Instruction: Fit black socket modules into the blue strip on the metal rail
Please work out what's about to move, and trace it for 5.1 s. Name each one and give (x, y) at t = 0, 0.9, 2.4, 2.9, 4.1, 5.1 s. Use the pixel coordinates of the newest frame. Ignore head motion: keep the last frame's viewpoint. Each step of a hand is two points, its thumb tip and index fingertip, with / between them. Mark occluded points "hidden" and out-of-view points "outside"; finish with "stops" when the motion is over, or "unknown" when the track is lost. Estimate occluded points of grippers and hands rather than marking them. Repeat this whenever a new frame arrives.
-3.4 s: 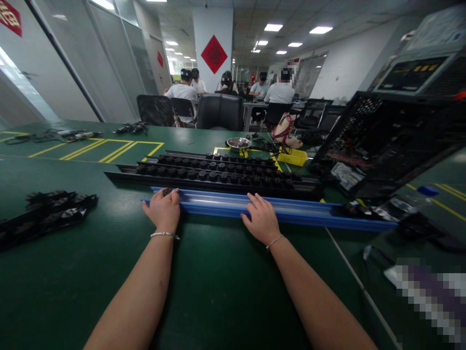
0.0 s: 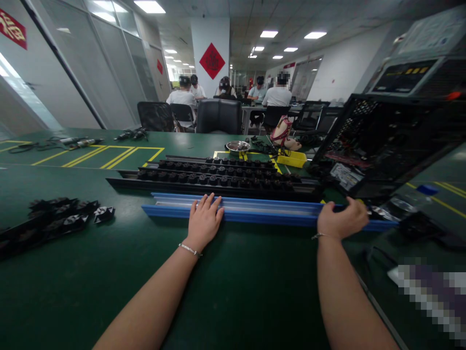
black socket module: hidden (338, 207) (330, 206) (322, 206) (308, 204) (296, 205)
right hand: (329, 203)/(341, 197) (331, 208)/(338, 203) (322, 206)/(331, 202) (315, 206)/(322, 202) (302, 205)/(307, 202) (292, 205)/(296, 203)

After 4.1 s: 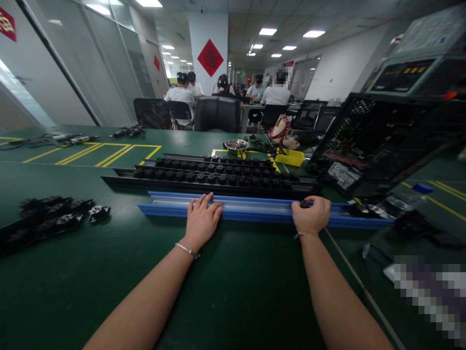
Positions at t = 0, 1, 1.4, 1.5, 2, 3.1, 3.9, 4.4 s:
black socket module: (307, 203) (295, 203) (290, 203) (290, 203) (286, 203) (277, 203) (273, 203) (270, 203)
right hand: (301, 204)/(306, 201) (291, 204)/(294, 201) (286, 203)/(290, 201) (284, 203)/(289, 200) (281, 203)/(286, 197) (272, 203)/(277, 197) (267, 203)/(272, 197) (265, 203)/(270, 197)

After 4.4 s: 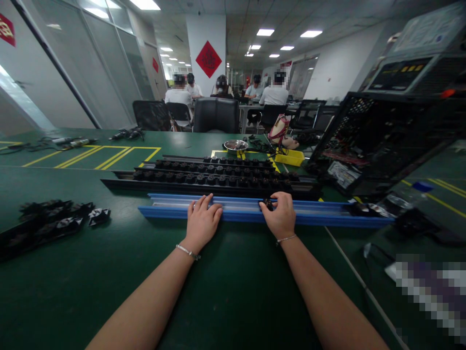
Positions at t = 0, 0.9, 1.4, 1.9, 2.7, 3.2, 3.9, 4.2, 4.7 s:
black socket module: (270, 203) (261, 204) (258, 205) (252, 204) (240, 203) (238, 203) (234, 203) (228, 202) (225, 202)
right hand: (264, 203)/(270, 198) (273, 204)/(267, 205) (270, 205)/(264, 207) (264, 208)/(258, 208) (253, 215)/(244, 208) (252, 217)/(243, 211) (247, 221)/(237, 210) (244, 223)/(233, 208) (240, 226)/(229, 208)

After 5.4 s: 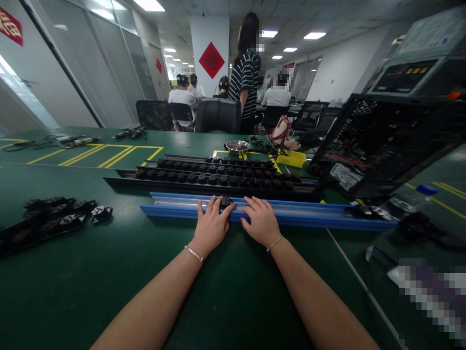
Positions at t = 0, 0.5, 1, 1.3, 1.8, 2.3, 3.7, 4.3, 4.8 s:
black socket module: (226, 202) (221, 202) (216, 201) (211, 200) (206, 200) (196, 200) (177, 197) (163, 197) (154, 196)
left hand: (227, 220)/(234, 205) (234, 216)/(231, 202) (226, 211)/(225, 202) (219, 208)/(220, 201) (213, 206)/(215, 200) (202, 204)/(205, 200) (182, 199)/(187, 197) (168, 198)/(173, 195) (160, 198)/(168, 195)

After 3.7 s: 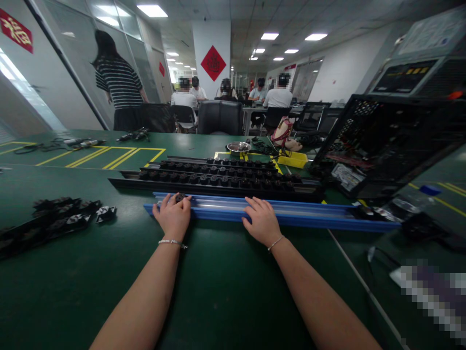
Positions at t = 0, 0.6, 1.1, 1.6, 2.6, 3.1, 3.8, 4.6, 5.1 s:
black socket module: (179, 197) (165, 197) (157, 197) (150, 197) (140, 198) (132, 202) (115, 210) stops
left hand: (184, 200)/(189, 198) (170, 199)/(176, 196) (162, 199)/(170, 195) (155, 198)/(164, 197) (142, 196)/(153, 196) unknown
right hand: (244, 218)/(243, 213) (244, 218)/(243, 214) (244, 218)/(243, 214) (244, 218)/(243, 214) (244, 218)/(243, 215) (244, 218)/(243, 214) (330, 202)/(342, 195) (351, 212)/(361, 205) (346, 212)/(361, 206)

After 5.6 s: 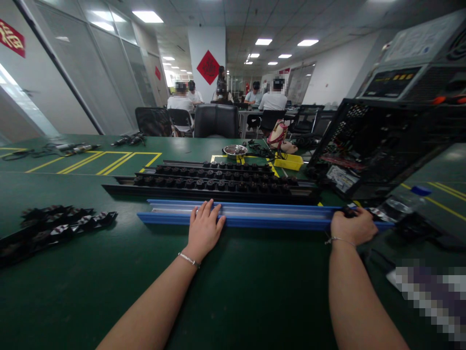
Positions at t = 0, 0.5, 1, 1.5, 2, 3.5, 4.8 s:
black socket module: (349, 212) (346, 212) (342, 212) (336, 211) (332, 210) (322, 211) (306, 209)
right hand: (340, 214)/(352, 209) (336, 212)/(351, 208) (333, 211)/(345, 207) (328, 211)/(338, 206) (324, 211)/(334, 206) (314, 210)/(323, 205) (301, 210)/(307, 206)

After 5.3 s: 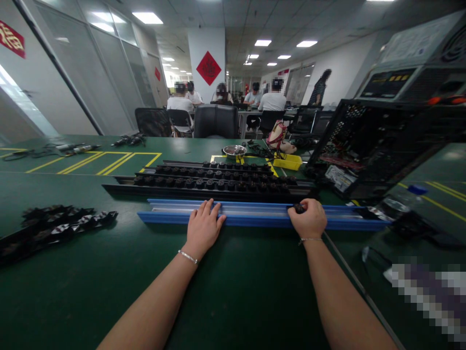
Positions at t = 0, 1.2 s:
black socket module: (299, 208) (288, 207)
right hand: (295, 208)/(301, 205) (284, 208)/(289, 205)

